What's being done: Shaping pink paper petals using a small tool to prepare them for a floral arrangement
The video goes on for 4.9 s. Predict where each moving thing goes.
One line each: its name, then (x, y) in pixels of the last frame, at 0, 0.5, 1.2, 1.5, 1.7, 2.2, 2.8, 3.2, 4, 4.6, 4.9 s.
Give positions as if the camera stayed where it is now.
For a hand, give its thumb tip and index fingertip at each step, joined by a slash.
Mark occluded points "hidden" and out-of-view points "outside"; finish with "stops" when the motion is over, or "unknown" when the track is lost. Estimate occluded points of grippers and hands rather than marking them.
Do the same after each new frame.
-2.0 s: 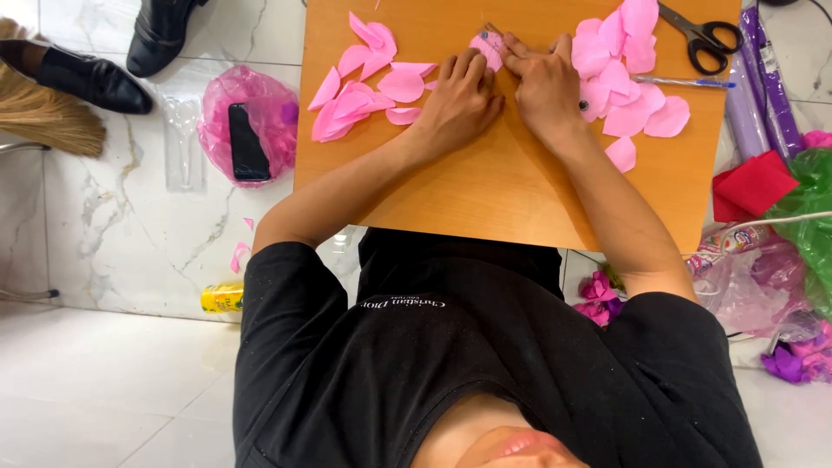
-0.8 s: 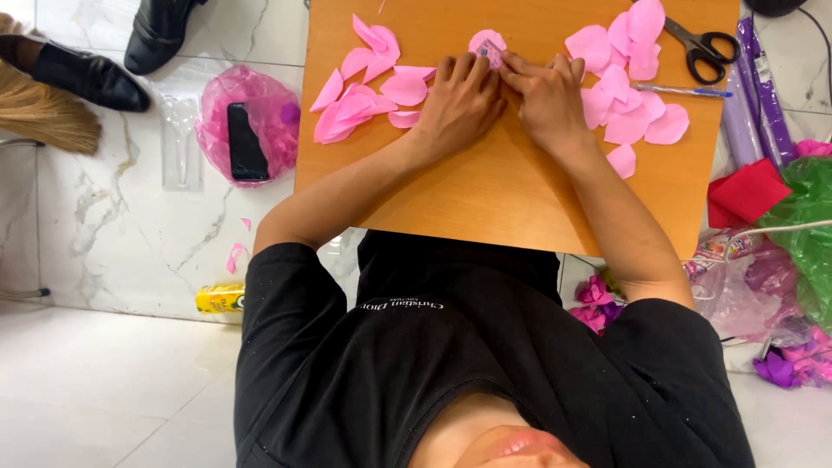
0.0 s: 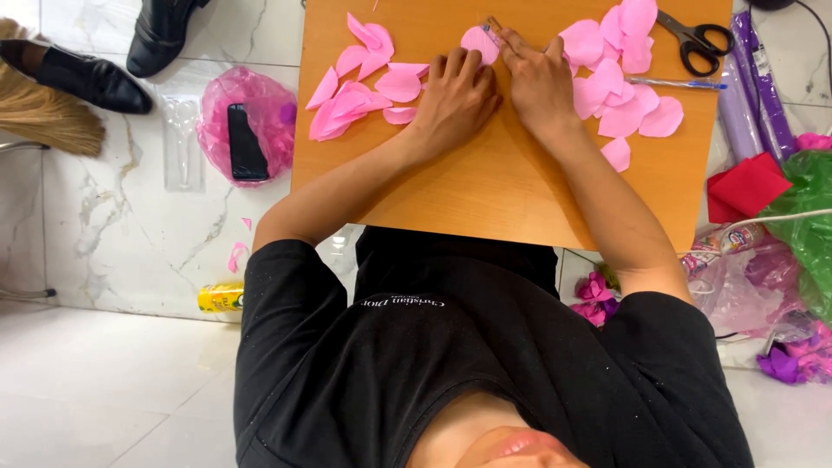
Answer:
small clear plastic tool: (498, 35) (514, 25) (538, 31) (499, 58) (503, 57) (486, 75) (538, 27) (526, 26) (501, 58) (489, 62) (500, 52)
pink paper petal: (480, 44) (490, 49) (515, 121) (515, 121) (515, 121) (515, 121) hidden hidden hidden hidden hidden
pink paper petal: (361, 30) (361, 30) (361, 30) (387, 32) (405, 34) (455, 39) (516, 76) (483, 44) (495, 52) stops
left hand: (496, 94)/(480, 78) (497, 94)/(484, 88) (471, 66)/(486, 57) (338, 31)/(363, 25) (346, 25)/(363, 29) (434, 39)/(442, 35) (490, 85)/(502, 83) (462, 58)/(472, 55) (487, 86)/(483, 78) (486, 98)/(485, 83) (483, 97)/(479, 91)
right hand: (527, 62)/(499, 33) (532, 61)/(518, 30) (558, 53)/(553, 23) (510, 59)/(505, 52) (516, 60)/(511, 51) (495, 92)/(498, 83) (547, 55)/(545, 34) (543, 52)/(533, 28) (506, 64)/(499, 45) (504, 79)/(492, 67) (512, 73)/(503, 51)

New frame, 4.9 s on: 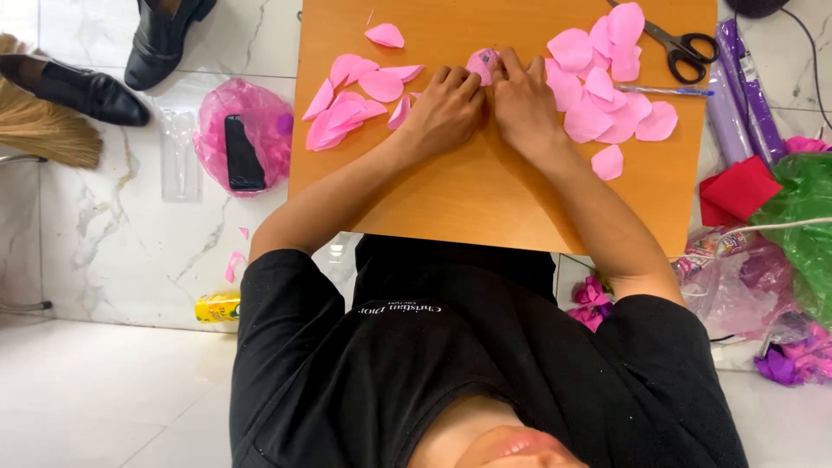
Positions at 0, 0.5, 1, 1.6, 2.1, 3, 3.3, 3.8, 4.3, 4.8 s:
small clear plastic tool: (493, 62) (514, 52) (498, 56) (502, 58) (497, 60) (484, 69) (487, 67) (485, 55) (489, 60) (486, 72)
pink paper petal: (482, 65) (486, 61) (479, 50) (475, 59) (473, 63) (469, 56) stops
left hand: (477, 106)/(473, 101) (481, 91)/(480, 85) (478, 84)/(480, 73) (474, 86)/(466, 63) (471, 69)/(460, 72) (473, 73)/(460, 51) (470, 79)/(470, 40) (473, 79)/(468, 40) stops
right hand: (504, 82)/(496, 61) (519, 82)/(514, 45) (505, 78)/(482, 57) (507, 86)/(487, 61) (503, 83)/(484, 64) (493, 82)/(481, 70) (499, 82)/(482, 70) (493, 69)/(483, 47) (511, 76)/(479, 49) (502, 93)/(481, 79)

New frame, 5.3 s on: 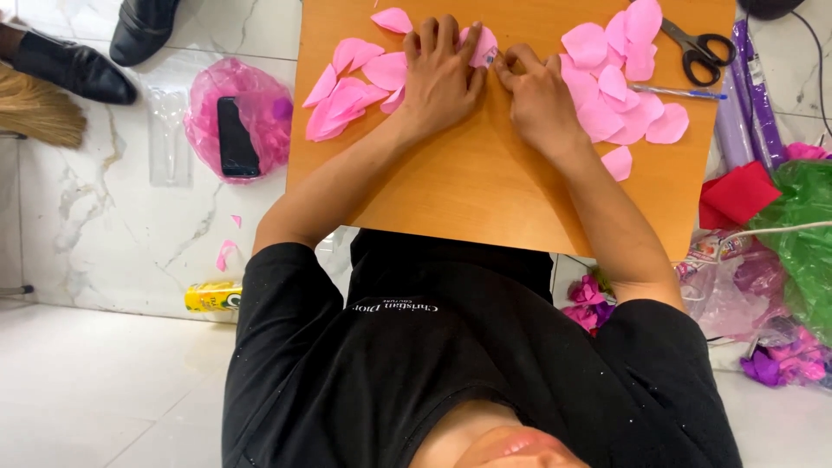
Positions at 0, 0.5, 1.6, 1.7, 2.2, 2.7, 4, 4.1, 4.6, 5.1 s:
left hand: (485, 69)/(475, 23) (478, 66)/(471, 30) (479, 62)/(475, 55) (478, 64)/(484, 43) (477, 66)/(484, 36) stops
right hand: (516, 81)/(494, 64) (531, 80)/(501, 63) (519, 76)/(493, 51) (516, 74)/(493, 53) (514, 72)/(494, 50) (525, 69)/(493, 40) (521, 74)/(496, 58) (519, 75)/(498, 62) (522, 79)/(494, 58) (513, 75)/(487, 56)

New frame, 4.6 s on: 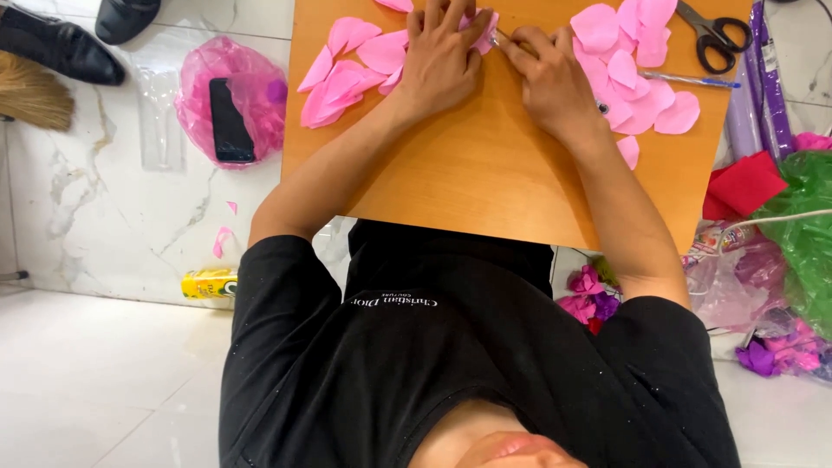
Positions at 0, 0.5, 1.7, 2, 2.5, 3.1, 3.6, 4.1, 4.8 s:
small clear plastic tool: (503, 42) (497, 43) (529, 40) (494, 70) (512, 44) (520, 33) (489, 48) (586, 52) (521, 28)
pink paper petal: (485, 31) (485, 30) (489, 43) (500, 35) (561, 20) hidden hidden hidden hidden
pink paper petal: (394, 4) (394, 4) (394, 4) (394, 4) (405, 4) outside outside (569, 14) (572, 14)
pink paper petal: hidden hidden hidden hidden hidden (476, 19) (486, 37) (496, 54) (509, 45)
left hand: (474, 54)/(490, 13) (475, 52)/(486, 10) (457, 47)/outside (446, 16)/outside (380, 13)/(390, 10) (462, 15)/(451, 22) (421, 20)/(423, 17) (472, 48)/(480, 48) (495, 102)/(503, 55)
right hand: (529, 63)/(500, 40) (519, 59)/(492, 38) (521, 51)/(537, 12) (509, 65)/(494, 56) (535, 58)/(525, 43) (534, 41)/(540, 4) (493, 48)/(500, 35) (545, 28)/(568, 22) (525, 48)/(523, 19)

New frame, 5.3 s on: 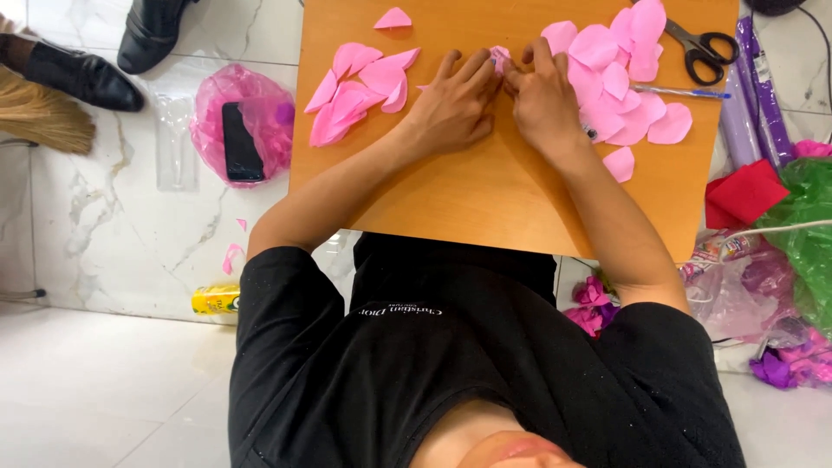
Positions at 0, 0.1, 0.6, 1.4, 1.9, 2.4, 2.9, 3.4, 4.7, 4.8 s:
small clear plastic tool: (506, 65) (506, 66) (513, 72) (519, 78) (511, 64) (513, 59) (505, 59) (505, 75) (532, 42) (529, 44)
pink paper petal: (499, 58) (498, 60) (502, 62) (502, 64) (502, 69) (502, 69) (497, 81) stops
left hand: (489, 115)/(491, 81) (484, 112)/(489, 82) (490, 111)/(492, 81) (485, 107)/(494, 80) (491, 102)/(502, 82) (489, 101)/(501, 81) (467, 82)/(483, 83) (485, 99)/(479, 99) (482, 100)/(502, 76) (483, 96)/(504, 71)
right hand: (508, 75)/(503, 73) (506, 75)/(505, 81) (522, 89)/(509, 72) (528, 98)/(531, 104) (520, 75)/(508, 59) (522, 73)/(512, 67) (516, 69)/(503, 52) (516, 84)/(500, 76) (545, 57)/(539, 40) (538, 58)/(535, 40)

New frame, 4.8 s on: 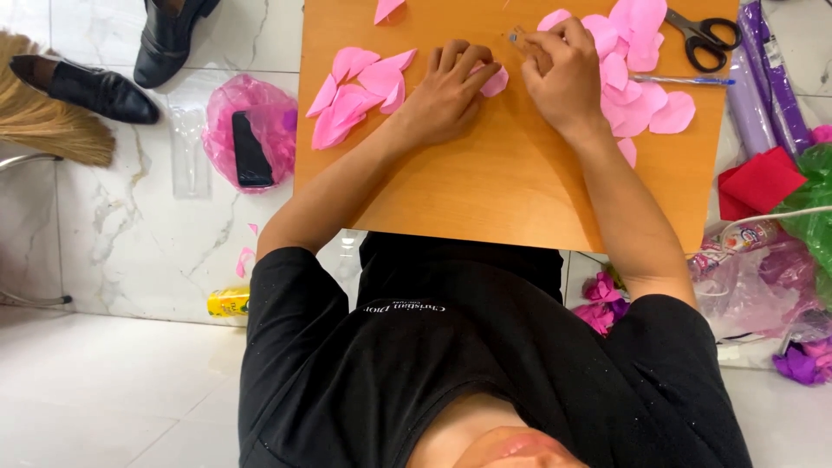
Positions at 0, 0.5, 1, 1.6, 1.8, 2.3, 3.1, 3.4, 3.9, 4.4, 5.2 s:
small clear plastic tool: (521, 40) (518, 41) (494, 64) (492, 68) (499, 68) (522, 44) (525, 37) (508, 43) (484, 66) (484, 65) (492, 79)
pink paper petal: (493, 79) (483, 72) (479, 65) (476, 62) (476, 63) (480, 64) (532, 56) (535, 56) stops
pink paper petal: (387, 8) (387, 8) (387, 8) (387, 8) (387, 8) (387, 8) (437, 20) (482, 78) (474, 69) (469, 71) (476, 76)
left hand: (476, 93)/(496, 68) (458, 78)/(483, 59) (470, 67)/(476, 65) (472, 70)/(468, 63) (469, 72)/(467, 65) (467, 70)/(465, 64) (421, 26)/(434, 20) (458, 84)/(469, 86) (481, 77)/(468, 72) (481, 78)/(469, 66) (469, 79)/(460, 74)
right hand: (531, 54)/(526, 35) (535, 59)/(523, 33) (512, 75)/(492, 56) (497, 76)/(495, 77) (504, 77)/(504, 76) (533, 65)/(527, 47) (531, 57)/(539, 37) (516, 60)/(524, 21) (479, 75)/(479, 69) (495, 88)/(481, 65) (498, 92)/(501, 90)

